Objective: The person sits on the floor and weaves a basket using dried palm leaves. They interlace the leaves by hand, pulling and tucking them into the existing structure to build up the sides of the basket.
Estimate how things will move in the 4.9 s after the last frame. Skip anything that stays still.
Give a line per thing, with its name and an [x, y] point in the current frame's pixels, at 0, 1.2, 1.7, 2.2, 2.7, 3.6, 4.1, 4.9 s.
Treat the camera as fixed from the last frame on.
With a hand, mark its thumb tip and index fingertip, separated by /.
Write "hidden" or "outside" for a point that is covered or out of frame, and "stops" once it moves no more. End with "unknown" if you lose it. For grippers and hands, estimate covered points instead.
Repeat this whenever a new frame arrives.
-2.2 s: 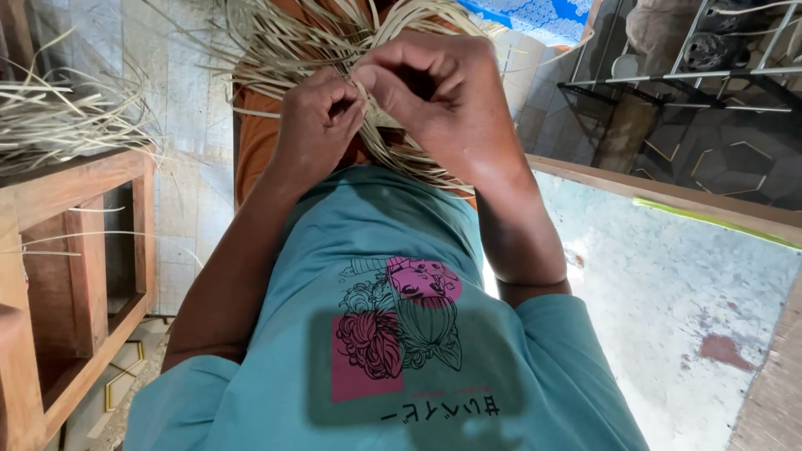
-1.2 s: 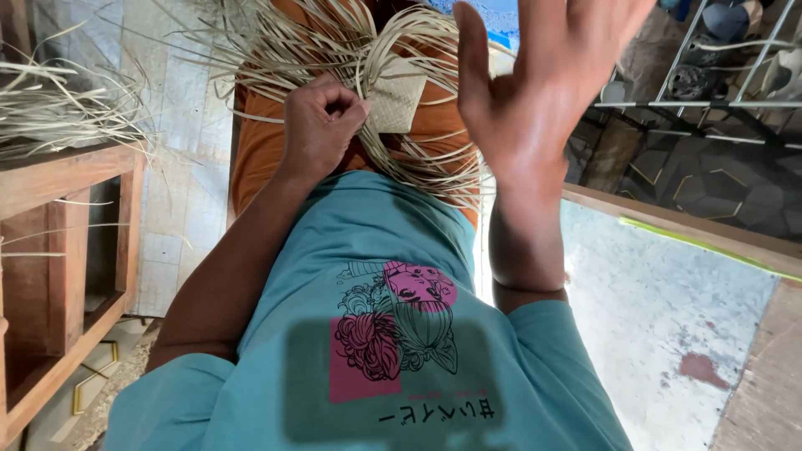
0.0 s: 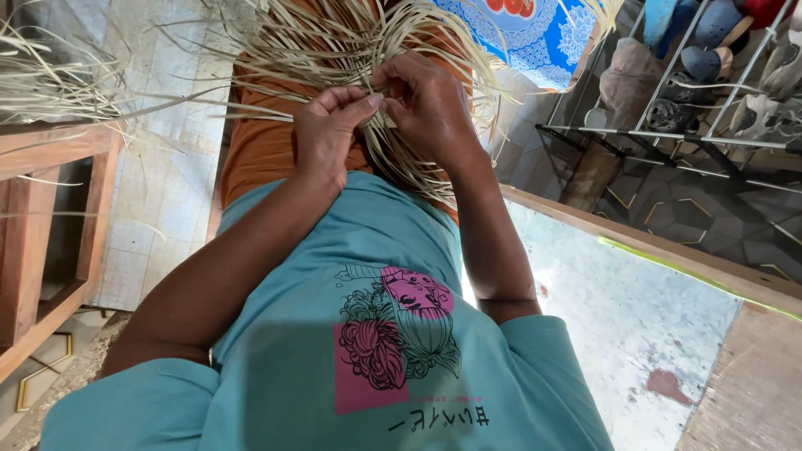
partly woven palm leaf basket: [383, 90] [396, 81] [408, 92] [403, 93] [391, 86] [390, 100] stops
left hand: [377, 101]/[364, 96] [394, 87]/[391, 95] [381, 82]/[378, 93] [380, 86]/[378, 101] [329, 98]/[327, 115] [372, 97]/[368, 101] [368, 107]/[369, 102] [363, 116]/[368, 118]
right hand: [384, 102]/[378, 89] [383, 70]/[389, 84] [259, 153]/[257, 143] [255, 187]/[246, 196] [400, 98]/[420, 46] [389, 131]/[419, 69] [394, 130]/[416, 74] [361, 124]/[377, 142]

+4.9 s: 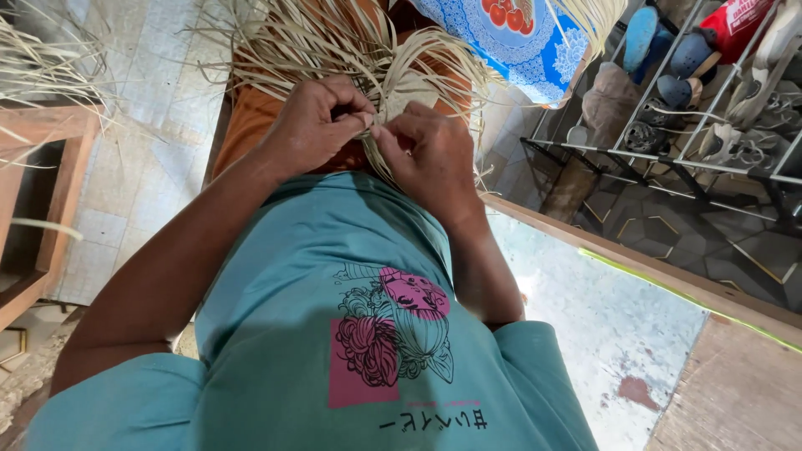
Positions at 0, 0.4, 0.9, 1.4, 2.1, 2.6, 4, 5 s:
left hand: [368, 118]/[373, 120] [373, 119]/[370, 125] [373, 114]/[371, 122] [371, 110]/[368, 117] [376, 105]/[375, 104] [374, 105]/[372, 113] [383, 92]/[378, 106] unknown
right hand: [371, 125]/[384, 144] [382, 136]/[385, 156] [388, 142]/[392, 148] [374, 90]/[373, 106] [380, 98]/[385, 102] [376, 77]/[378, 83] [453, 176]/[464, 204] [390, 153]/[400, 170]

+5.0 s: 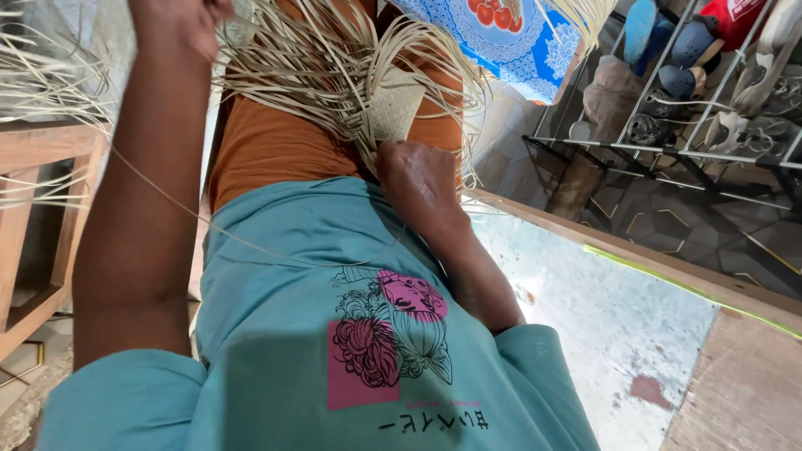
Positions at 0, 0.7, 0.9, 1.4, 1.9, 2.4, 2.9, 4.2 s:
partly woven palm leaf basket: [386, 110] [386, 107] [389, 106] [390, 103] [390, 103] [392, 101] [392, 100] [391, 93]
right hand: [380, 154]/[392, 171] [375, 149]/[392, 166] [369, 141]/[390, 153] [370, 136]/[389, 144] [367, 136]/[387, 144] [368, 134]/[389, 147] [371, 132]/[384, 143] [370, 85]/[389, 93]

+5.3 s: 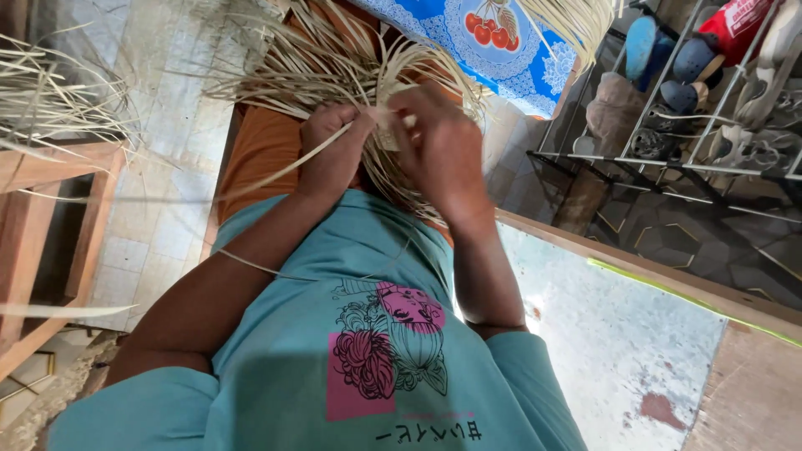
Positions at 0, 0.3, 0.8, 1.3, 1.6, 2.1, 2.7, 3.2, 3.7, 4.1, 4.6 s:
partly woven palm leaf basket: [388, 119] [384, 108] [386, 122] [384, 126] [379, 131] [366, 125] [381, 128] [381, 129] [374, 130] stops
left hand: [371, 110]/[370, 125] [332, 133]/[313, 165] [364, 114]/[360, 117] [358, 128]/[358, 130] [355, 130]/[355, 128] [350, 135]/[352, 136] [353, 143]/[354, 147] [351, 137]/[354, 140] [352, 134]/[355, 136] [354, 136]/[354, 139] [355, 134]/[350, 143]
right hand: [380, 124]/[376, 111] [388, 134]/[407, 75] [382, 151]/[407, 92] [381, 152]/[406, 99] [383, 133]/[373, 121] [340, 116]/[347, 117] [358, 165]/[362, 165] [371, 165]/[373, 163] [357, 133]/[354, 134] [333, 120]/[325, 112] [346, 106]/[361, 109]

